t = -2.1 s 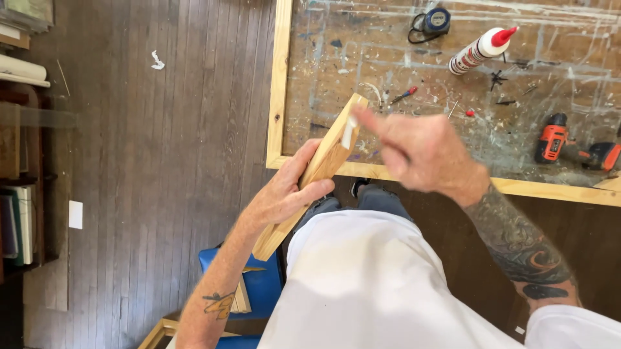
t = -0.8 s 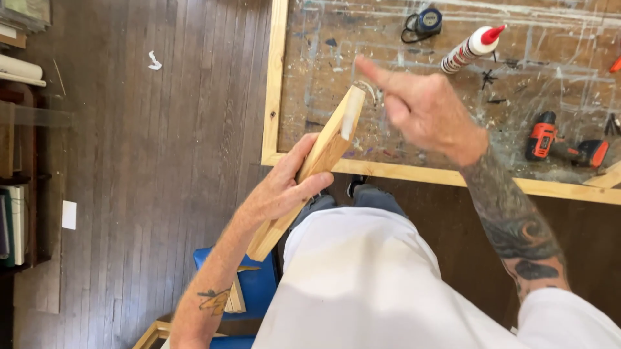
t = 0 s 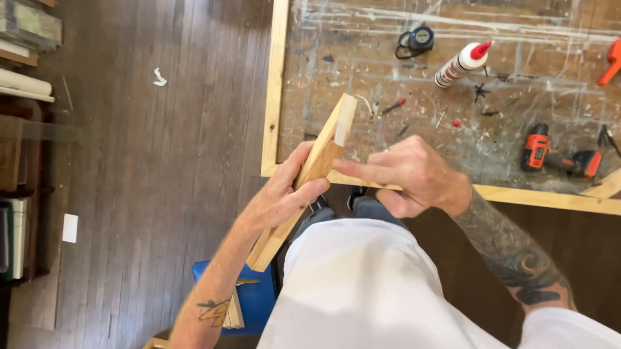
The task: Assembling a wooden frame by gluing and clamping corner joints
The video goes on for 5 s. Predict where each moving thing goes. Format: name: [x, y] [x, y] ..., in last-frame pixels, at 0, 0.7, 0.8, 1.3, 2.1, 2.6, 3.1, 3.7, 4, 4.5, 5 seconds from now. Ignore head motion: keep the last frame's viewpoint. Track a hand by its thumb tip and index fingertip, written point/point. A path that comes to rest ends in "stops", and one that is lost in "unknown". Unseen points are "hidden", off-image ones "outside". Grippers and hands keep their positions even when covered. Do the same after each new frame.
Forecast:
short mitered pine brace: [305, 181] [307, 178] [305, 182] [306, 178] [306, 176] [303, 131] [337, 117] [340, 121] [339, 120] [345, 121] [340, 118]
left hand: [327, 183]/[330, 146] [328, 185]/[332, 149] [328, 185]/[331, 149] [327, 185]/[331, 150] [327, 180]/[329, 145] [306, 69]/[315, 83] [327, 56]/[333, 71] [331, 60]/[341, 78] [330, 61]/[338, 80] [334, 59]/[345, 75] [330, 55]/[337, 73]
right hand: [385, 176]/[354, 167] [389, 172]/[347, 145] [394, 159]/[354, 128] [384, 141]/[346, 110] [386, 136]/[348, 108] [381, 161]/[349, 142] [377, 202]/[335, 191] [388, 178]/[338, 172] [380, 171]/[339, 157] [382, 174]/[344, 157] [387, 206]/[343, 193]

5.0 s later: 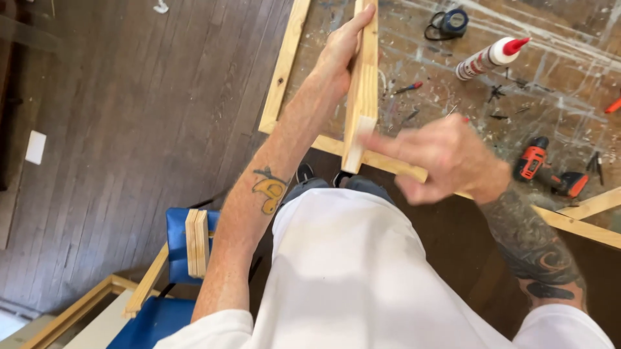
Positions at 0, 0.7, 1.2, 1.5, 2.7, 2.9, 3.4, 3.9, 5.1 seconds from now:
short mitered pine brace: [364, 82] [364, 76] [366, 80] [367, 81] [361, 59] [359, 69] [371, 95] [376, 94] [369, 84]
left hand: [373, 8]/[373, 31] [370, 0]/[370, 26] [375, 4]/[375, 28] [377, 3]/[379, 26] [387, 4]/[388, 7] [366, 89]/[379, 56] [374, 123]/[380, 93] [379, 124]/[386, 88] [369, 120]/[376, 78]
right hand: [404, 177]/[363, 154] [394, 192]/[350, 169] [389, 208]/[350, 180] [403, 192]/[363, 167] [495, 127]/[469, 58] [485, 126]/[458, 53] [445, 133]/[480, 25] [454, 144]/[441, 21] [449, 164]/[414, 73]

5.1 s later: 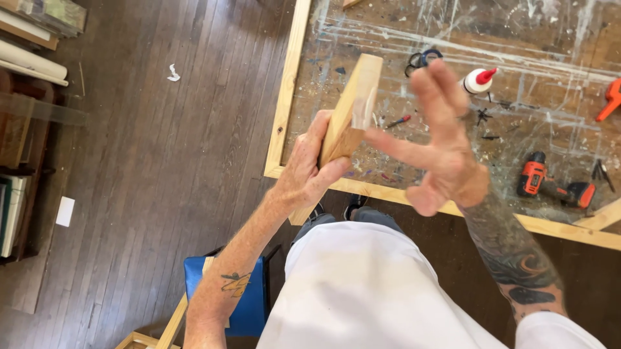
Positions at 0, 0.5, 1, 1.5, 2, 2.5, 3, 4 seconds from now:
short mitered pine brace: [342, 134] [346, 138] [344, 144] [336, 120] [338, 120] [348, 127] [328, 124] [338, 143]
left hand: [345, 164]/[348, 128] [352, 166]/[350, 135] [347, 170]/[350, 143] [349, 149]/[323, 112] [355, 138]/[320, 116] [369, 132]/[336, 119] [347, 129]/[315, 115] [338, 149]/[346, 142]
right hand: [414, 197]/[373, 124] [414, 197]/[365, 124] [438, 181]/[413, 87] [472, 168]/[450, 74] [359, 183]/[368, 180] [433, 151]/[403, 69] [354, 157]/[380, 86] [368, 185]/[391, 150]

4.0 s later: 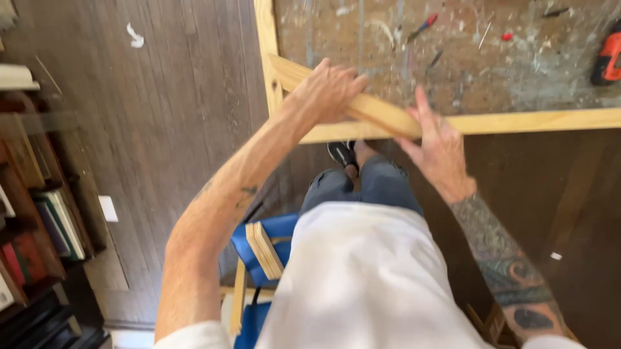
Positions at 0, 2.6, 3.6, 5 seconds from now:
short mitered pine brace: [347, 99] [323, 77] [322, 81] [322, 83]
left hand: [348, 104]/[356, 93] [281, 60]/[285, 40] [282, 63]/[284, 36] [280, 63]/[289, 43]
right hand: [396, 142]/[420, 96] [346, 112]/[370, 79] [344, 116]/[370, 86] [348, 120]/[364, 91]

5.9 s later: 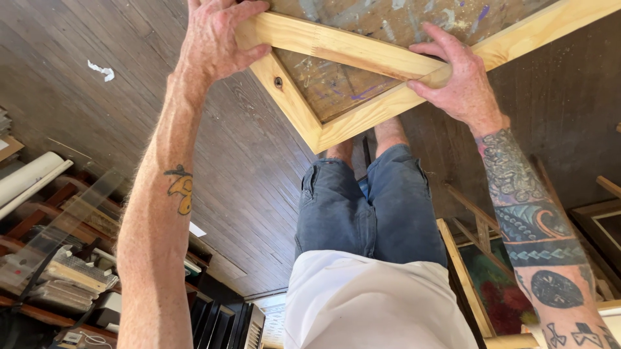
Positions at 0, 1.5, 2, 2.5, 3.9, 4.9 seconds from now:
left hand: [265, 49]/[261, 6] [261, 40]/[262, 12] [261, 41]/[262, 13] [262, 43]/[261, 13] [257, 30]/[263, 10] [258, 36]/[261, 10]
right hand: [412, 84]/[423, 25] [422, 82]/[426, 27] [421, 79]/[425, 25] [425, 78]/[427, 24] [425, 78]/[434, 20] [425, 79]/[433, 27]

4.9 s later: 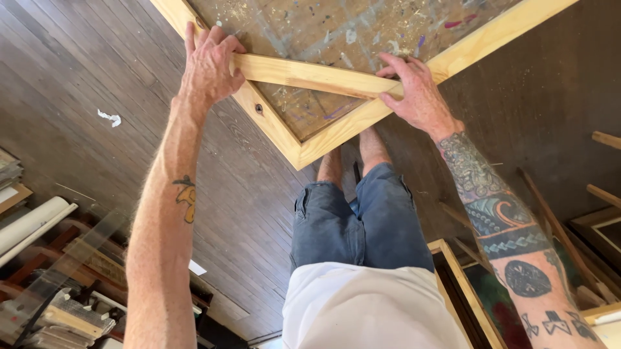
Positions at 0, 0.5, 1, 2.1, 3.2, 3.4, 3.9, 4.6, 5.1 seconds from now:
orange spring clamp: hidden hidden hidden outside outside [565, 41] [467, 121] [474, 25] [451, 28]
left hand: [239, 71]/[239, 50] [236, 122]/[316, 36] [295, 141]/outside outside [337, 18]/[321, 33] [471, 77]/[444, 54] [487, 139]/[442, 117] [382, 106]/[377, 117] [375, 93]/[371, 105]
right hand: [381, 95]/[379, 52] [370, 215]/[330, 159] [408, 253]/[409, 178] outside outside [562, 60]/outside [510, 120]/[456, 94] [512, 27]/[464, 16] [486, 35]/[452, 14]

